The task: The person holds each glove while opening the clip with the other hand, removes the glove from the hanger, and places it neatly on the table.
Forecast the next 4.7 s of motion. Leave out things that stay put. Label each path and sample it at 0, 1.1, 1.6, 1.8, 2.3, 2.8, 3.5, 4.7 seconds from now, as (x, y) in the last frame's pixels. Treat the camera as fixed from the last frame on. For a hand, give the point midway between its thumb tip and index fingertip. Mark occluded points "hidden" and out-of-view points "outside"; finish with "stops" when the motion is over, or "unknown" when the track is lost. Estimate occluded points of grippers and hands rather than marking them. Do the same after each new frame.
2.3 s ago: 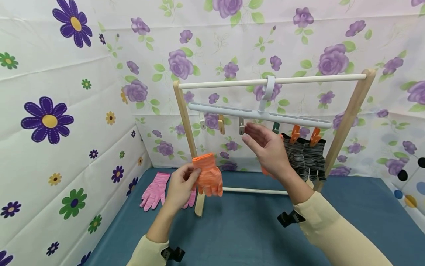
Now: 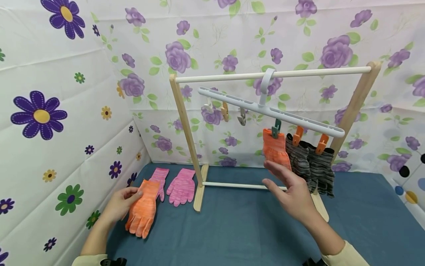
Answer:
orange knit glove: (143, 209) (137, 225) stops
left hand: (143, 190) (138, 207) (136, 200) (140, 194) (158, 184) (179, 177) (214, 167) (261, 146)
right hand: (262, 170) (266, 176) (273, 177) (275, 177) (284, 175) (289, 173) (292, 169) (286, 157)

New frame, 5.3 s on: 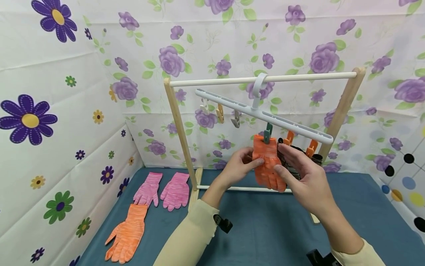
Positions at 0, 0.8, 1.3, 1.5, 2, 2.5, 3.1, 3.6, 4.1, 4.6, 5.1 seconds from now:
orange knit glove with cuff mark: (268, 163) (267, 163) (264, 165) (263, 166) (264, 164) (264, 168) (261, 170) (257, 173) (252, 176) (247, 179) (241, 181)
left hand: (259, 156) (259, 161) (259, 162) (260, 162) (261, 163) (256, 161) (254, 164) (251, 167) (245, 170) (240, 172) (234, 174)
right hand: (273, 156) (268, 149) (266, 134) (265, 130) (266, 128) (267, 128) (268, 127) (268, 127) (271, 126) (273, 128) (274, 131)

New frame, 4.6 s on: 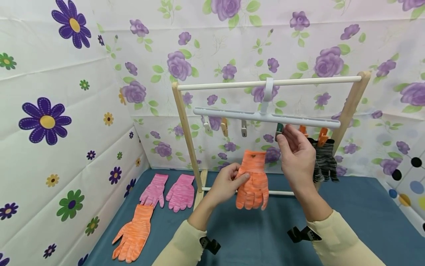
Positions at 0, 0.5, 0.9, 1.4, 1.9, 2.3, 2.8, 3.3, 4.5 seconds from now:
orange knit glove with cuff mark: (252, 180) (247, 183) (241, 186) (230, 188) (218, 189) (212, 192) (203, 194) (189, 207) (177, 227)
left hand: (245, 174) (239, 175) (233, 177) (223, 181) (209, 183) (200, 185) (186, 191) (173, 204) (167, 220)
right hand: (278, 130) (279, 133) (280, 138) (278, 148) (277, 158) (277, 165) (276, 173) (280, 177) (284, 182)

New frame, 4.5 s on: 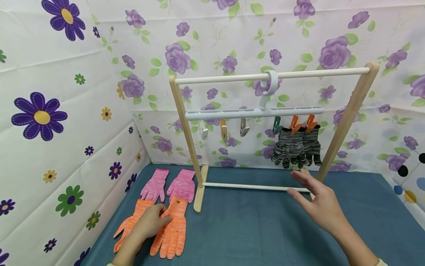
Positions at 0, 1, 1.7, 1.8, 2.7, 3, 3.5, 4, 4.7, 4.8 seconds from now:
black and grey striped glove: (289, 147) (289, 147) (289, 147) (289, 147) (289, 147) (289, 147) (289, 147) (292, 148) (293, 153) (294, 155)
left hand: (168, 215) (183, 193) (209, 177) (213, 175) (247, 157) (255, 152) (270, 143) (279, 141) (281, 149) (282, 150)
right hand: (285, 178) (294, 177) (300, 175) (301, 174) (308, 171) (308, 170) (307, 166) (305, 156) (301, 138) (300, 136)

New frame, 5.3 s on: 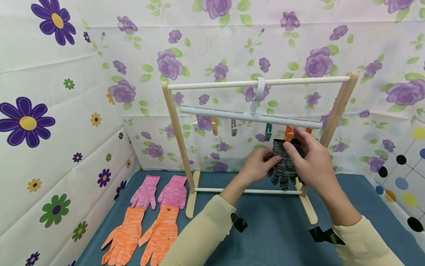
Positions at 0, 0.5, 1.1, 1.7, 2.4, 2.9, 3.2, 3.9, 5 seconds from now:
black and grey striped glove: (284, 164) (284, 167) (287, 167) (288, 165) (285, 168) (276, 172) (271, 173) (259, 176) (231, 186)
pale plastic clip hanger: (252, 117) (252, 117) (259, 118) (262, 117) (265, 116) (264, 117) (263, 117) (261, 116) (260, 116)
left hand: (275, 159) (276, 163) (281, 162) (282, 158) (271, 164) (262, 168) (258, 170) (246, 174) (219, 182)
right hand: (285, 136) (283, 131) (289, 132) (292, 131) (296, 128) (295, 128) (294, 128) (297, 132) (300, 150)

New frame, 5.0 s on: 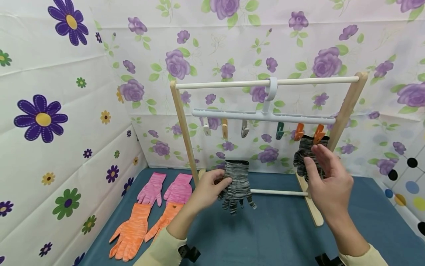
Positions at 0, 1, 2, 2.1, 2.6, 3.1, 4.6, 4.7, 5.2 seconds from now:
black and grey striped glove: (236, 185) (223, 209) (215, 226) (216, 226) (217, 222) stops
black and grey striped glove: (309, 155) (309, 155) (309, 155) (309, 155) (309, 155) (309, 155) (309, 155) (309, 155) (325, 167)
left hand: (224, 181) (206, 203) (203, 216) (202, 216) (203, 209) (227, 185) (300, 149) (303, 149) (308, 158)
right hand: (306, 150) (302, 169) (303, 177) (304, 177) (315, 176) (332, 167) (332, 144) (331, 143) (325, 143)

